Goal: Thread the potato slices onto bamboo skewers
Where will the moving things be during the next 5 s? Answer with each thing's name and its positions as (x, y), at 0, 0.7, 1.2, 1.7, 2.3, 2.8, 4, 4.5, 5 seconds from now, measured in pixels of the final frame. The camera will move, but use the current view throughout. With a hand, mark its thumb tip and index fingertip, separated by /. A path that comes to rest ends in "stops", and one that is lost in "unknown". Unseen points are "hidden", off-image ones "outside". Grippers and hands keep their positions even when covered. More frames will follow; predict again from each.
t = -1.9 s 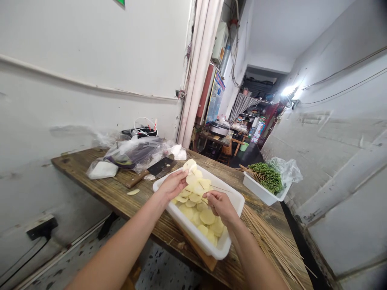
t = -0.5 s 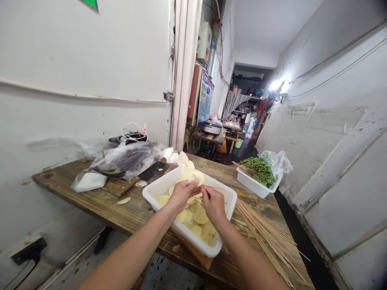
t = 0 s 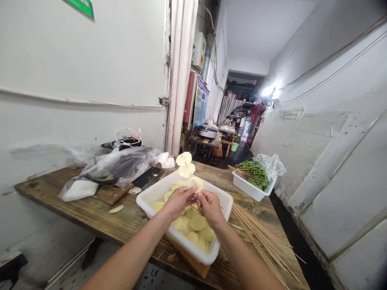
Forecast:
bamboo skewer with three potato slices: (191, 178) (190, 183) (183, 189) (184, 190) (185, 194) (191, 190) hidden hidden hidden
bamboo skewer: hidden hidden hidden hidden hidden hidden (209, 210) (197, 217) (196, 215)
round potato slice: hidden hidden hidden hidden hidden hidden (192, 186) (180, 177) (180, 177)
left hand: (197, 187)/(198, 193) (187, 171)/(188, 167) (169, 164)/(173, 161) (175, 168)/(176, 164) (160, 174)/(159, 169) (175, 174)/(176, 173) (192, 182)/(190, 183) (180, 175)/(177, 176) (179, 175)/(178, 176)
right hand: (198, 193)/(199, 203) (194, 197)/(193, 201) (192, 201)/(191, 205) (192, 201)/(191, 205) (198, 202)/(192, 207) (206, 190)/(205, 194) (210, 207)/(206, 209) (194, 212)/(187, 210) (194, 211)/(187, 209)

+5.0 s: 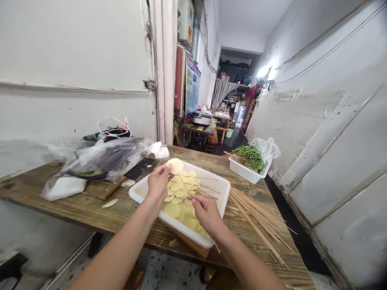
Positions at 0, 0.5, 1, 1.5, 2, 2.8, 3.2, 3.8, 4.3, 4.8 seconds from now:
right hand: (192, 199)/(185, 198) (193, 198)/(185, 197) (193, 197)/(186, 194) (187, 192)/(183, 184) (183, 180)/(178, 176) (181, 177)/(178, 176) (181, 179)/(177, 177) (181, 181)/(180, 184) (182, 180)/(183, 183) (183, 177)/(181, 182)

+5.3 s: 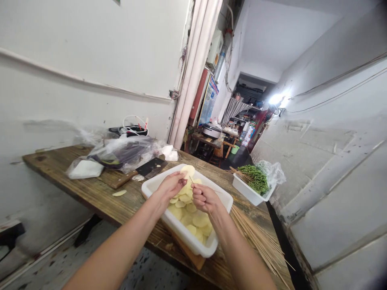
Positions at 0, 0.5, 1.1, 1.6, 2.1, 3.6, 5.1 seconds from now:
bamboo skewer: (206, 205) (202, 207) (203, 207) (202, 207) (203, 207) (202, 198) (217, 181)
round potato slice: (187, 172) (188, 173) (190, 174) (189, 174) (192, 173) (186, 171) (220, 166)
left hand: (190, 173)/(185, 174) (188, 171)/(184, 172) (189, 174)/(186, 175) (189, 173)/(186, 173) (192, 174)/(189, 174) (185, 171)/(183, 175) (177, 213)/(183, 210)
right hand: (192, 185)/(192, 187) (191, 183)/(187, 185) (191, 183)/(190, 186) (190, 182)/(186, 183) (193, 180)/(191, 185) (196, 187)/(193, 195) (218, 180)/(212, 178)

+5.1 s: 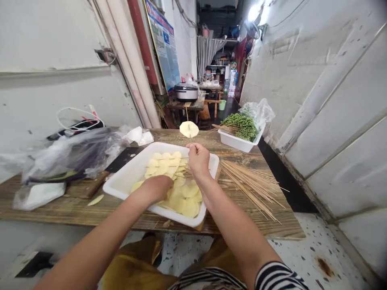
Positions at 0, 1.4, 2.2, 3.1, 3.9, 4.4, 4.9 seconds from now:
bamboo skewer: (192, 147) (186, 150) (180, 178) (177, 180) (177, 178) (177, 178) (174, 179)
round potato slice: (189, 129) (181, 133) (165, 169) (163, 173) (164, 172) (162, 170) (162, 174)
round potato slice: hidden (170, 177) (139, 149) (135, 150) (137, 151) (135, 154) (138, 155)
left hand: (162, 195)/(171, 188) (163, 175)/(160, 180) (139, 154)/(132, 154) (131, 153)/(128, 154) (136, 153)/(133, 153) (140, 151)/(140, 151) (136, 154)/(134, 154)
right hand: (193, 146)/(184, 146) (187, 150)/(179, 149) (181, 179)/(175, 185) (180, 181)/(175, 187) (180, 179)/(174, 185) (179, 180)/(175, 188) (176, 183)/(173, 186)

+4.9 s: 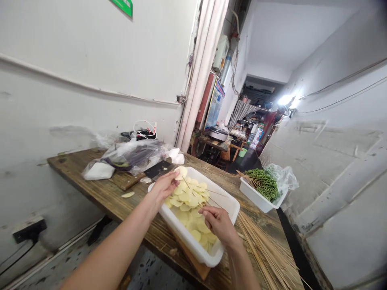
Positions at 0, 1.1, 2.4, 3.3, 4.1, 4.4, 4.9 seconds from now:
bamboo skewer: (202, 207) (204, 203) (206, 202) (216, 197) (216, 197) (215, 196) (203, 202)
round potato slice: (194, 198) (198, 196) (199, 194) (215, 184) (213, 185) (213, 185) (197, 195)
round potato slice: (180, 173) (181, 174) (187, 177) (213, 172) (212, 172) (211, 173) (191, 184)
round potato slice: hidden hidden hidden hidden hidden (190, 215) (177, 172)
left hand: (179, 172)/(178, 172) (181, 174)/(178, 173) (188, 177)/(186, 178) (185, 221)/(182, 215) (189, 228)/(190, 221) (191, 213)/(186, 213) (180, 170)/(176, 172)
right hand: (203, 211)/(197, 213) (207, 206)/(201, 210) (207, 204)/(202, 210) (216, 198)/(211, 197) (216, 201)/(209, 197) (216, 200)/(210, 198) (206, 207)/(199, 214)

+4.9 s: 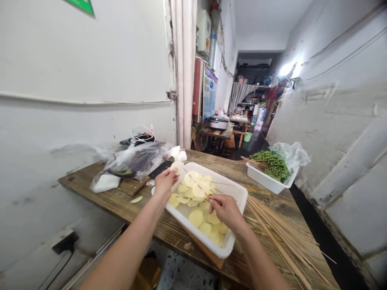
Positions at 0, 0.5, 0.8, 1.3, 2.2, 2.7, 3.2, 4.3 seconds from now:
bamboo skewer: (207, 196) (207, 198) (207, 199) (207, 198) (207, 199) (206, 198) (206, 198) (213, 189)
round potato slice: (178, 170) (178, 170) (178, 171) (180, 171) (182, 171) (182, 172) (181, 172) (187, 179)
right hand: (211, 200)/(206, 208) (211, 201)/(208, 213) (211, 202)/(208, 213) (211, 202)/(208, 213) (210, 201)/(207, 211) (209, 200)/(206, 211) (208, 199)/(206, 211) (213, 185)/(215, 186)

